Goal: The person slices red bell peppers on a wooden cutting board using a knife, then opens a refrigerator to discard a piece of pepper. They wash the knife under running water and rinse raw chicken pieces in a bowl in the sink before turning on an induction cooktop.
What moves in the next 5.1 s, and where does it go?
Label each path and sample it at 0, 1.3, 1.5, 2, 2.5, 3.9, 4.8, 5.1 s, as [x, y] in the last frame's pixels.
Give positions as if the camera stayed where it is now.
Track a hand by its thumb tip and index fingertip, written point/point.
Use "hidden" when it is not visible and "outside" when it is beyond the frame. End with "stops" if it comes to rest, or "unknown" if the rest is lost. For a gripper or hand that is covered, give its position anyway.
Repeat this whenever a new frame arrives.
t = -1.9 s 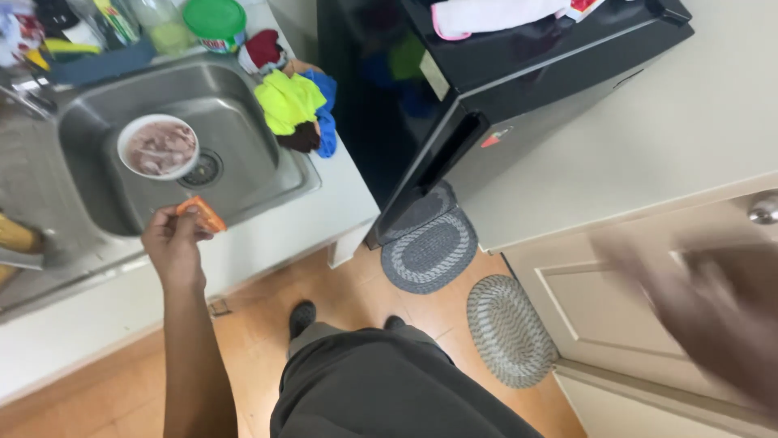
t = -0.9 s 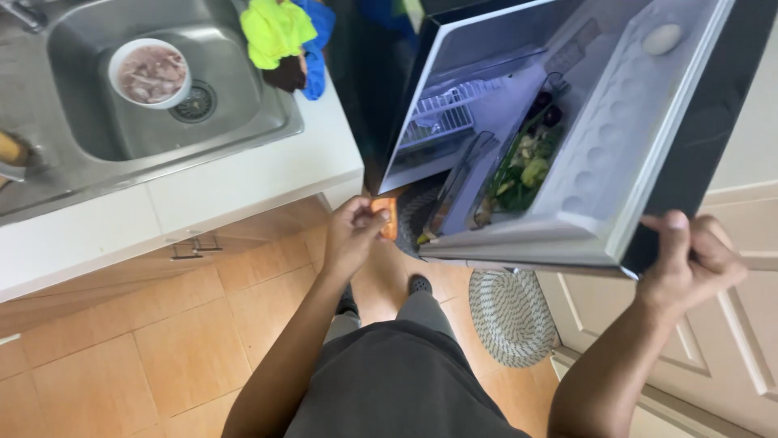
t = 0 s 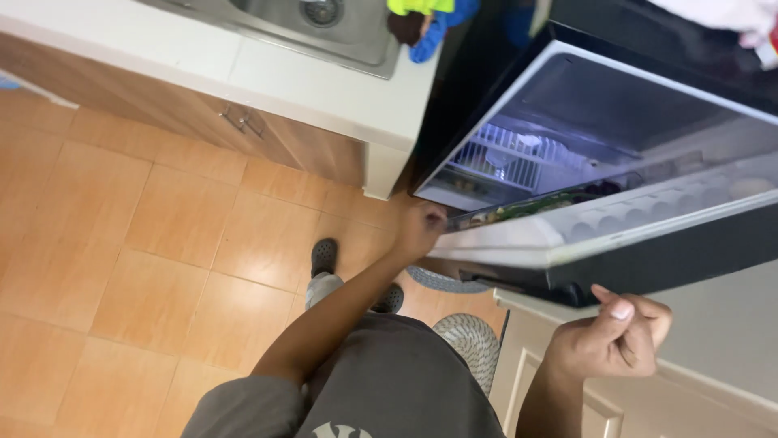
black refrigerator door: [614, 237] [489, 123] stops
left hand: [445, 223]/[446, 220] [175, 66]/[176, 64] [160, 19]/[163, 18] outside outside outside outside outside
right hand: [621, 298]/[597, 297] outside outside outside outside outside outside outside

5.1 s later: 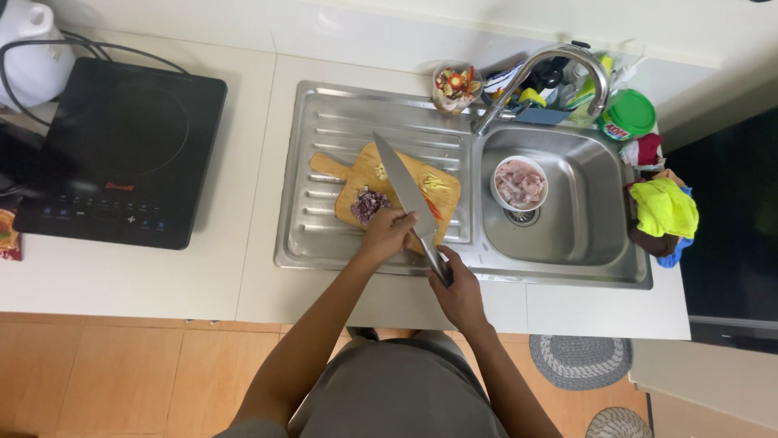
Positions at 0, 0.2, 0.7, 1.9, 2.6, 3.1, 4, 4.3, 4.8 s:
steel chef's knife: [413, 207] [409, 212] [474, 155] [527, 183] [537, 159] [542, 175] [546, 141] [535, 159] [539, 162]
left hand: [417, 214]/[416, 230] [408, 225]/[409, 237] [348, 272]/[354, 274] [510, 207]/[516, 226] [514, 178]/[514, 206] [518, 172]/[538, 194] [528, 195]/[517, 188] [523, 204]/[511, 208] [527, 182]/[523, 200]
right hand: [429, 273]/[440, 246] [436, 270]/[444, 248] [484, 216]/[497, 198] [517, 91]/[511, 101] [533, 132]/[529, 132] [537, 159]/[531, 157] [515, 177]/[513, 170] [555, 110]/[554, 110] [526, 169]/[516, 161]

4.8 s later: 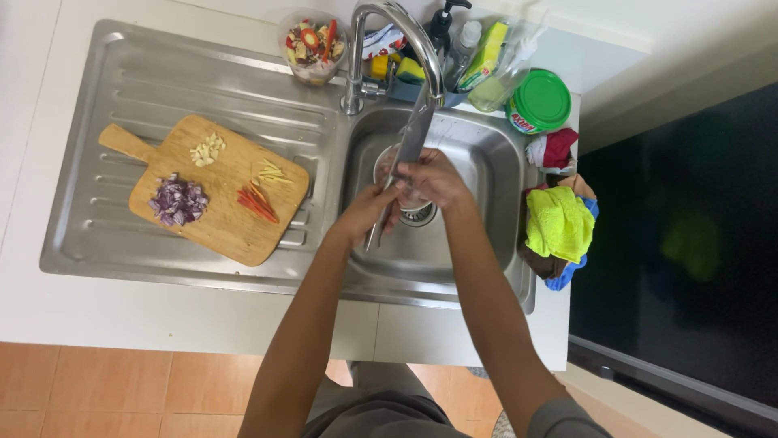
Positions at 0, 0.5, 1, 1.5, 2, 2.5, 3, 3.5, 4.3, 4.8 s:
steel chef's knife: [404, 164] [407, 177] [395, 165] [397, 154] [369, 150] [409, 198] [459, 216] [444, 234] [495, 257] [443, 249]
left hand: [399, 185]/[397, 206] [390, 188]/[385, 220] [379, 196]/[376, 218] [385, 184]/[382, 200] [373, 190]/[375, 208] [385, 194]/[390, 190] [450, 239]/[456, 195] [507, 226]/[508, 173] [461, 197]/[453, 202] [504, 231]/[509, 177]
right hand: [404, 166]/[396, 155] [442, 120]/[434, 123] [460, 94]/[461, 93] [440, 107]/[439, 100] [409, 101]/[408, 82] [441, 256]/[451, 242] [494, 275]/[508, 262] [482, 279]/[453, 282] [499, 313]/[498, 304] [467, 318]/[477, 295]

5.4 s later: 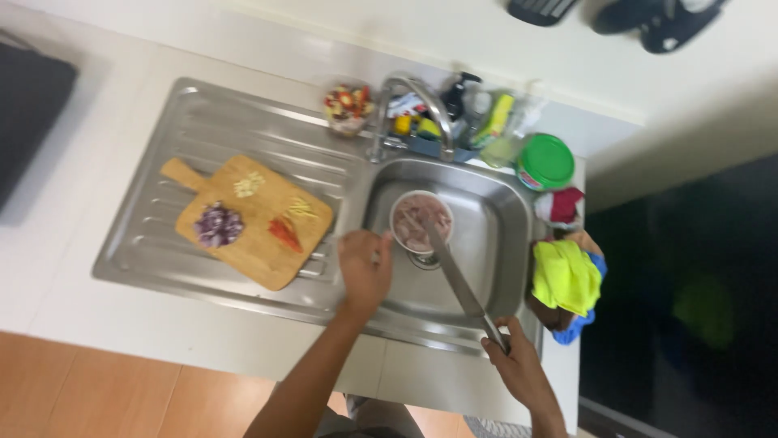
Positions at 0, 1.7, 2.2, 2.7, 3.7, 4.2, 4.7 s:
white bowl: [421, 223] [421, 223] [421, 223] [421, 223] [405, 206] stops
raw chicken pieces: [421, 223] [421, 223] [421, 223] [421, 223] [400, 206] stops
left hand: [388, 236]/[382, 250] [182, 226]/[181, 212] [186, 234]/[186, 218] [236, 242]/[240, 230] [388, 221]/[371, 194] [407, 215]/[396, 191] [395, 215]/[394, 196]

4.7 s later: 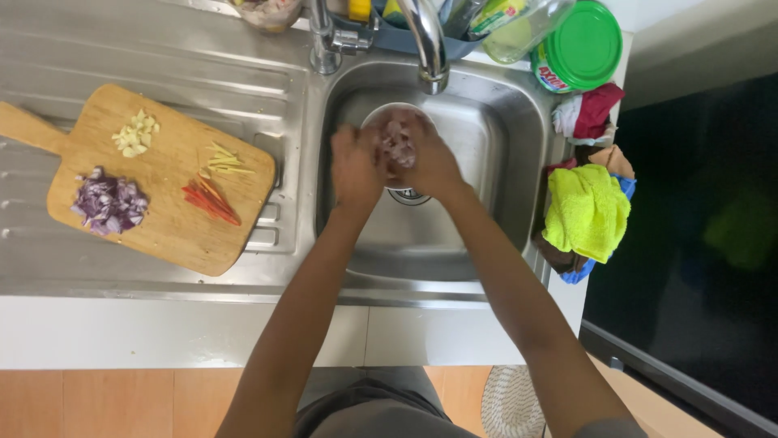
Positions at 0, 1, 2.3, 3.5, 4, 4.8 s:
white bowl: [400, 145] [412, 178] [375, 166] [412, 162] [411, 175] [406, 172]
raw chicken pieces: [399, 145] [398, 177] [365, 174] [401, 163] [398, 178] [397, 177]
left hand: [386, 158]/[383, 133] [385, 204]/[377, 182] [357, 195]/[340, 158] [388, 183]/[382, 154] [387, 183]/[385, 161] [381, 188]/[379, 160]
right hand: [391, 165]/[403, 116] [381, 182]/[407, 144] [379, 160]/[393, 133] [404, 185]/[415, 148] [401, 190]/[412, 150] [398, 200]/[392, 177]

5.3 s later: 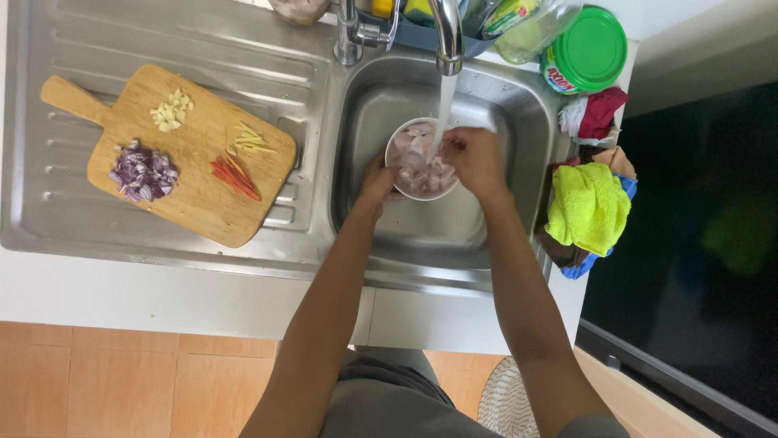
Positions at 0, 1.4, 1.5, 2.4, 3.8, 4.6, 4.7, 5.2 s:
white bowl: [424, 159] [426, 163] [426, 159] [425, 158] [417, 153] [417, 152] [415, 154] [403, 155]
raw chicken pieces: [422, 161] [419, 161] [418, 160] [416, 154] hidden [412, 155] [411, 157] [402, 156]
left hand: [398, 172]/[397, 147] [399, 180]/[394, 146] [400, 176]/[392, 146] [399, 182]/[390, 150] [435, 197]/[442, 154] [395, 181]/[394, 151] [393, 183]/[391, 153] [384, 178]/[379, 157]
right hand: [444, 147]/[440, 141] [426, 176]/[433, 146] [428, 182]/[427, 153] [408, 172]/[443, 137] [447, 164]/[418, 136] [433, 147]/[430, 122] [436, 153]/[433, 127] [504, 127]/[487, 123]

